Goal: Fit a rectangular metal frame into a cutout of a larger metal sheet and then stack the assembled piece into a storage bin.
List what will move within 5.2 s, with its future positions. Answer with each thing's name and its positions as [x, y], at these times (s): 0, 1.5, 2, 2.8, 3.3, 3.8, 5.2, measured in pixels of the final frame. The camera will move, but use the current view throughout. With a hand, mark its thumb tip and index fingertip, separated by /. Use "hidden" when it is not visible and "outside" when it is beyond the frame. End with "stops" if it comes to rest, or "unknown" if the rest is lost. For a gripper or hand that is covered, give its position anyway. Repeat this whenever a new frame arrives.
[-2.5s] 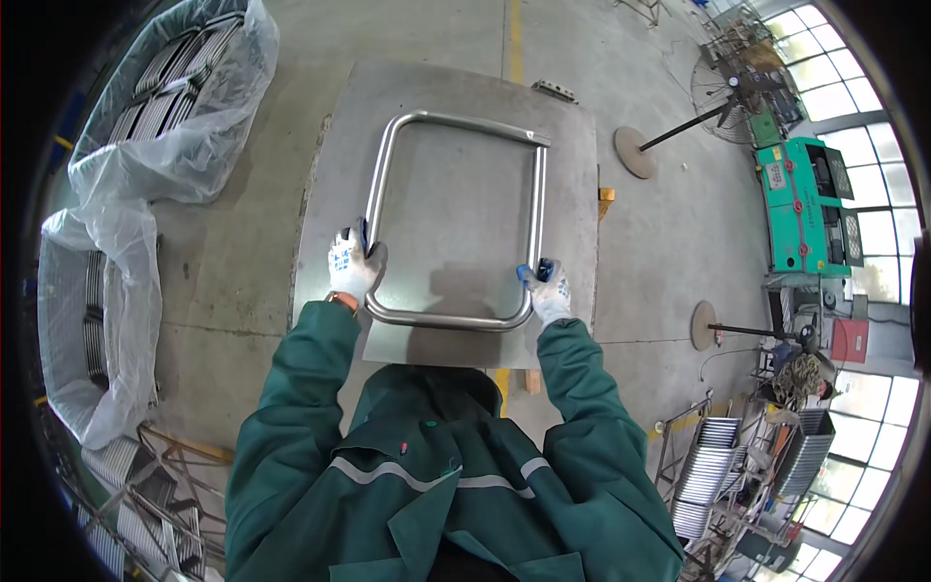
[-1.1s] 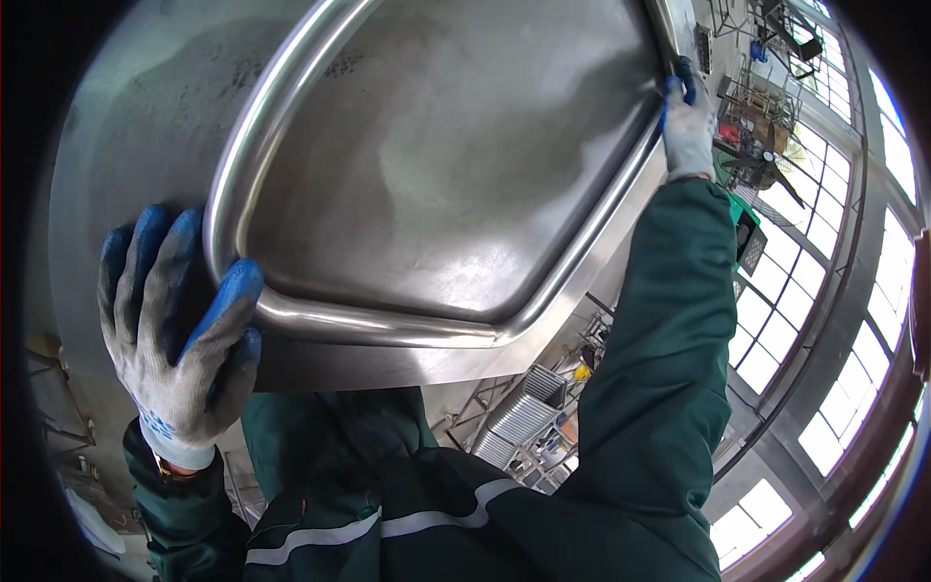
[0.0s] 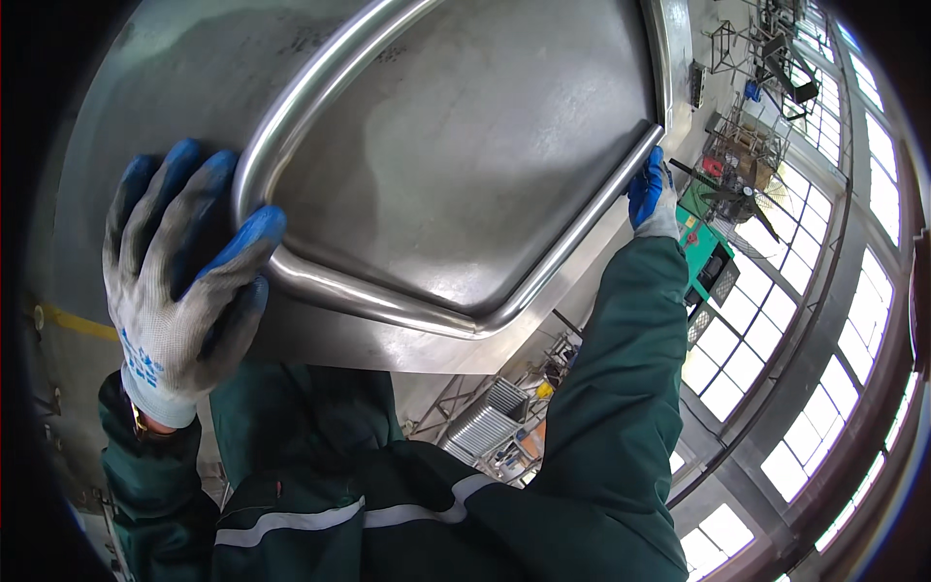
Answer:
rectangular bent steel tube frame: [463, 153] [471, 138] outside [314, 385] [276, 305] [270, 276] [274, 269]
left hand: [246, 283]/[266, 216] [308, 272]/[317, 251] outside [217, 384]/[214, 367] [179, 253]/[180, 240] [172, 215]/[177, 203] [247, 332]/[223, 312]
right hand: [643, 157]/[638, 155] [615, 186]/[610, 174] [609, 298]/[619, 259] [320, 422]/[309, 427] [300, 346]/[288, 353] [299, 296]/[287, 307] [192, 288]/[203, 295]

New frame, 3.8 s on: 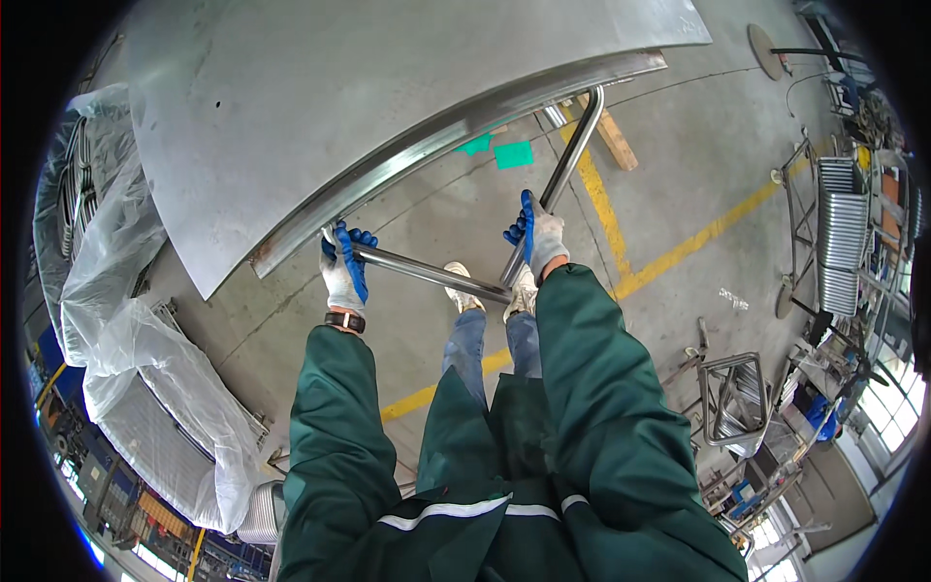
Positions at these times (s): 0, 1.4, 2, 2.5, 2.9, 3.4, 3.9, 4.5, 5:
rectangular bent steel tube frame: [473, 196] [473, 190] [466, 172] [499, 183] [679, 257] [423, 49] outside outside outside
left hand: [342, 230]/[345, 224] [513, 264]/[481, 266] [495, 254]/[468, 259] [463, 274]/[449, 269] [580, 309]/[560, 287] [324, 233]/[301, 224] [251, 127]/[225, 135] [240, 79]/[195, 77] outside
right hand: [528, 193]/[526, 211] [425, 266]/[438, 262] [421, 260]/[433, 245] [576, 233]/[579, 236] [702, 318]/[702, 319] [605, 76]/[609, 81] outside outside outside

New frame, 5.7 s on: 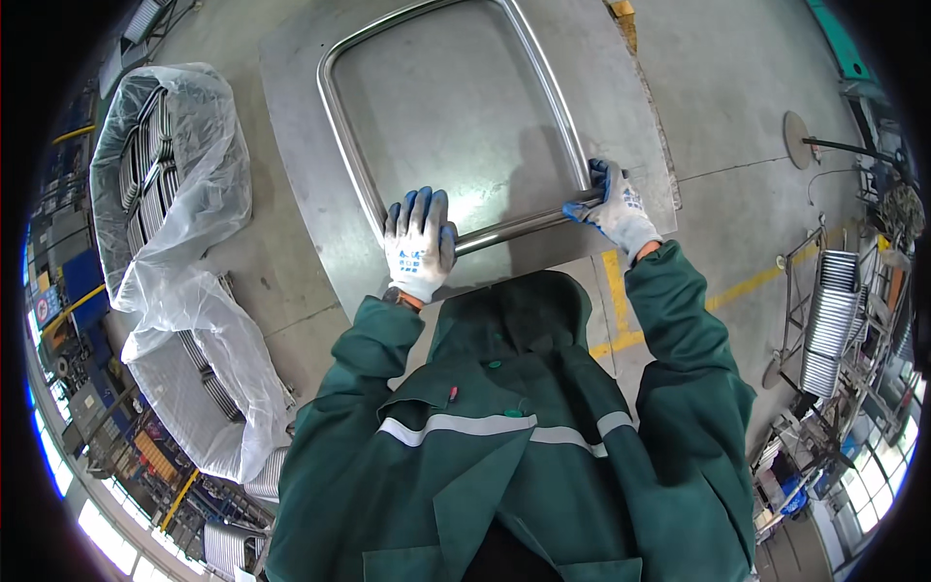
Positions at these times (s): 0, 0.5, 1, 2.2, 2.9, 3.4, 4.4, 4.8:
rectangular bent steel tube frame: [458, 124] [461, 126] [472, 123] [463, 155] [444, 132] [456, 167] [460, 155] [449, 145]
left hand: [449, 229]/[441, 194] [440, 232]/[438, 199] [437, 237]/[436, 206] [400, 235]/[383, 219] [399, 256]/[373, 233] [411, 278]/[396, 253] [415, 281]/[395, 258] [427, 257]/[412, 248]
right hand: [572, 208]/[595, 169] [571, 161]/[584, 155] [556, 153]/[576, 138] [563, 173]/[571, 174] [579, 121]/[591, 115] [549, 27]/[568, 40] [552, 11]/[558, 2] [525, 65]/[555, 55]

